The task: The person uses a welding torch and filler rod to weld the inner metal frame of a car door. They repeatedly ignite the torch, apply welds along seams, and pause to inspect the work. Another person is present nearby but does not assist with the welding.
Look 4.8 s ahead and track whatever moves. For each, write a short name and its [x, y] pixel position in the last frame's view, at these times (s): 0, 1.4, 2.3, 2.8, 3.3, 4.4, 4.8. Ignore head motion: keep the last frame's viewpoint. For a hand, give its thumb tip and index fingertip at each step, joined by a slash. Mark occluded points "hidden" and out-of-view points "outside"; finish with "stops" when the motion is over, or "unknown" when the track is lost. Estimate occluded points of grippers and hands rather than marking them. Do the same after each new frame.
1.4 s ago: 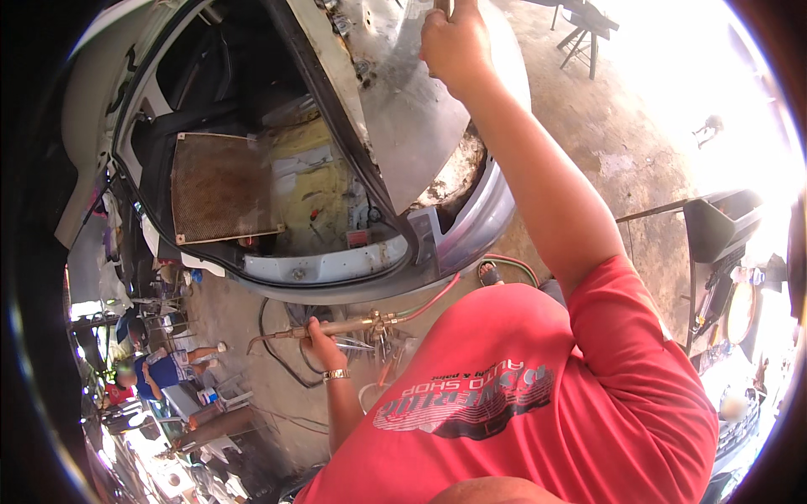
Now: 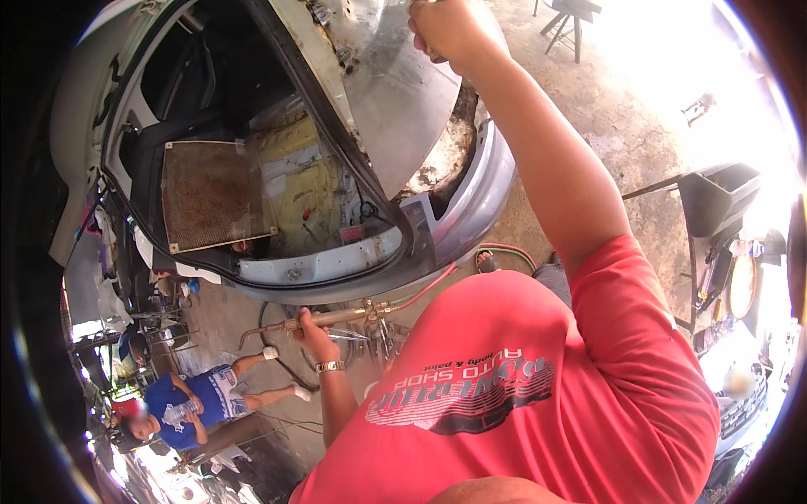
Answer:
brass welding torch: [315, 320] [314, 307] [317, 303] [317, 300] [314, 302] stops
wooden-handled hammer: [426, 13] [407, 6] outside outside outside outside outside
thin bent filler wire: [347, 335] [345, 325] [347, 319] [345, 317] [343, 317] [344, 322] [345, 326]
left hand: [302, 310]/[306, 312] [302, 294]/[305, 295] [305, 291]/[309, 292] [305, 289]/[308, 291] [301, 289]/[303, 290] [299, 292]/[304, 295] [301, 296]/[308, 299]
right hand: [410, 9]/outside [410, 21]/outside [397, 12]/outside [392, 7]/outside outside [376, 5]/outside [359, 10]/[367, 1]

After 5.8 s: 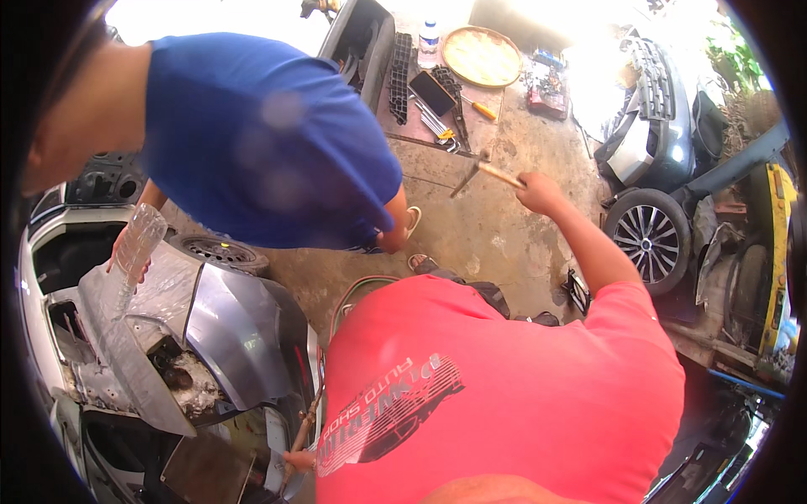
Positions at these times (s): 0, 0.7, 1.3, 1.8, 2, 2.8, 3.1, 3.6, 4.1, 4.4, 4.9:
brass welding torch: [300, 441] [309, 466] [277, 474] [261, 376] [263, 372] [254, 357] [248, 364] [271, 393] [271, 393] [263, 394] [268, 400]
wooden-handled hammer: [497, 174] [477, 140] [506, 218] stops
thin bent filler wire: hidden hidden [315, 481] [351, 432] [345, 418] [316, 378] [306, 382] [318, 405] [320, 405] [315, 407] [315, 410]
gold lighter: hidden hidden hidden hidden hidden [336, 414] [236, 439] [185, 431] [185, 430] [193, 433] [189, 439]
left hand: [269, 456]/[284, 454] [287, 479]/[300, 475] [264, 484]/[268, 473] [316, 440]/[299, 423] [310, 418]/[291, 395] [348, 422]/[330, 401] [230, 442]/[221, 423] [166, 440]/[175, 422] [168, 441]/[178, 419] [173, 447]/[186, 429] [172, 450]/[181, 432]
right hand: [520, 190]/[522, 187] [484, 165]/[491, 155] [373, 420]/[332, 415] [396, 409]/[367, 395] [389, 403]/[354, 392] [375, 384]/[360, 371] [366, 389]/[350, 375] [392, 408]/[369, 398] stops

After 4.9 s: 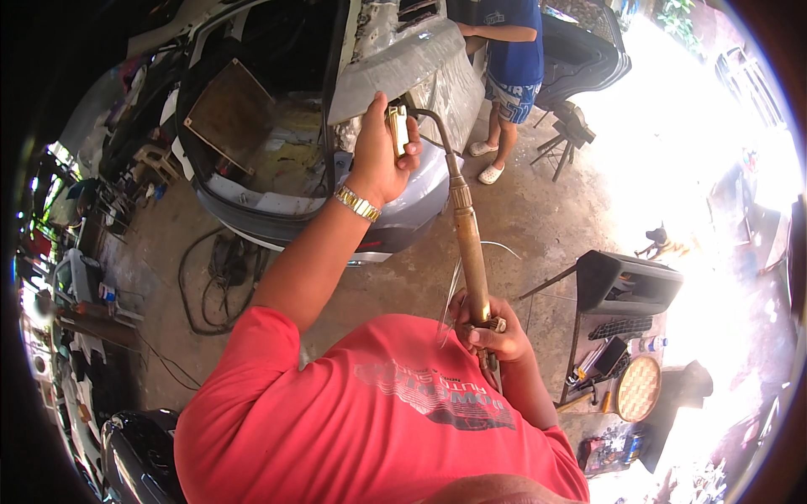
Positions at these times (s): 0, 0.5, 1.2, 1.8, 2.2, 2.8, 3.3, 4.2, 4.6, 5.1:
brass welding torch: [467, 229] [468, 228] [471, 223] [433, 215] [421, 219] [371, 215] [413, 116] [454, 65] [464, 70] [443, 73]
thin bent filler wire: [455, 272] [457, 272] [456, 268] [421, 253] [405, 240] [368, 218] [408, 132] [372, 52] [354, 66] [383, 49]
gold lighter: [398, 129] [397, 132] [393, 138] [420, 233] [396, 209] [330, 208] [369, 132] [362, 66] [347, 82] [371, 58]
left hand: [386, 104]/[409, 123] [382, 106]/[407, 125] [381, 116]/[396, 124] [436, 235]/[447, 229] [414, 214]/[421, 224] [358, 201]/[373, 205] [387, 134]/[401, 124] [372, 59]/[366, 56] [356, 79]/[347, 83] [386, 55]/[380, 55]
right hand: [472, 338]/[465, 321] [476, 337]/[468, 319] [476, 327]/[470, 315] [459, 319]/[446, 308] [456, 311]/[429, 280] [465, 301]/[430, 279] [477, 178]/[479, 181] [510, 106]/[514, 101] [510, 109]/[514, 107] [484, 114]/[491, 109]

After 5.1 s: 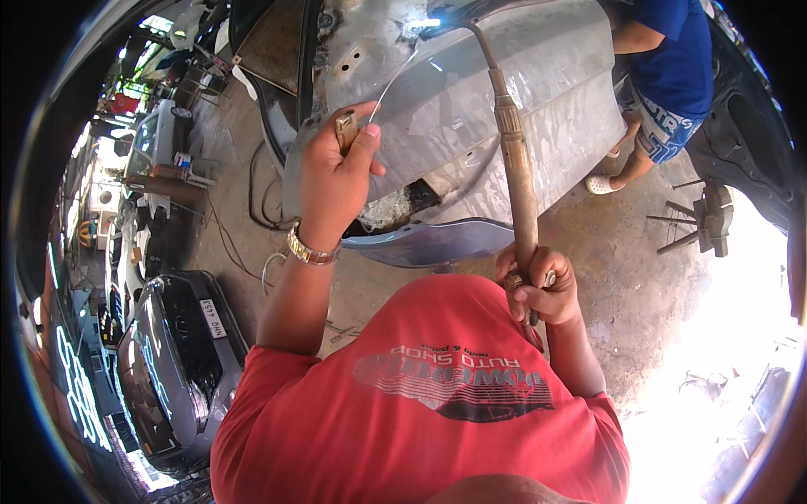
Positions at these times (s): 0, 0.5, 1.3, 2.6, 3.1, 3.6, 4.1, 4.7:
brass welding torch: [514, 156] [496, 148] [491, 143] [491, 149] stops
right hand: [515, 294]/[538, 288] [502, 279]/[525, 274] stops

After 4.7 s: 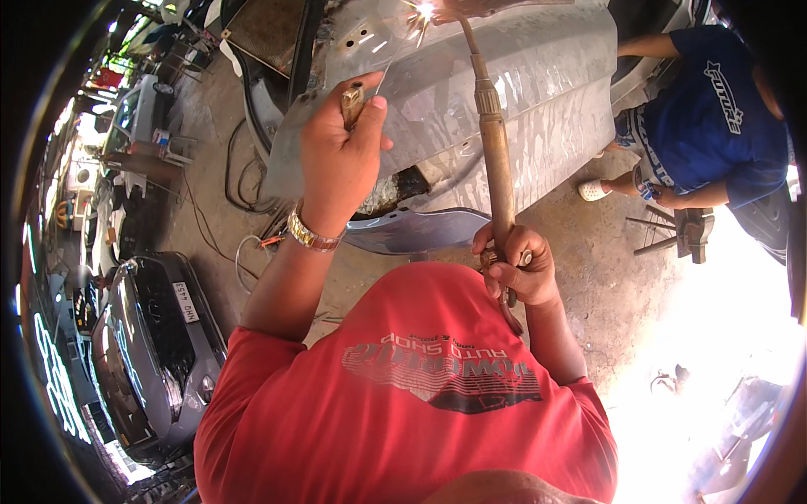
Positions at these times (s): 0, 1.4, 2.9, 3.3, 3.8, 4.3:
thin bent filler wire: [382, 79] [389, 73] [390, 70] [390, 68] stops
gold lighter: [352, 105] [359, 98] [363, 90] stops
left hand: [381, 98]/[382, 81] [388, 95]/[388, 74] [389, 89]/[389, 70] [390, 88]/[388, 66] stops

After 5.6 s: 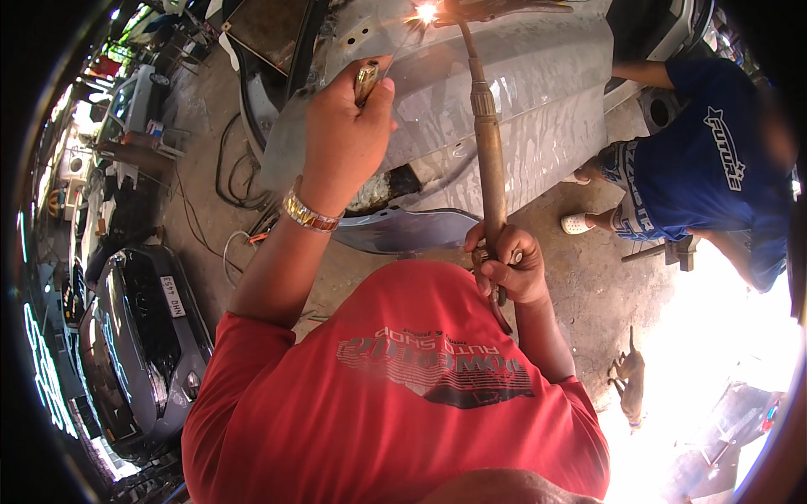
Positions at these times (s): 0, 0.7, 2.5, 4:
brass welding torch: [487, 139] [487, 136] [266, 145] [213, 112]
thin bent filler wire: [391, 63] [392, 58] [292, 96] hidden
gold lighter: [366, 82] [367, 76] [223, 155] hidden
left hand: [395, 81]/[393, 63] [395, 76]/[391, 59] [251, 147]/[292, 119] [177, 70]/[203, 65]
right hand: [484, 269]/[506, 265] [485, 266]/[506, 261] [356, 295]/[375, 285] [406, 459]/[403, 460]

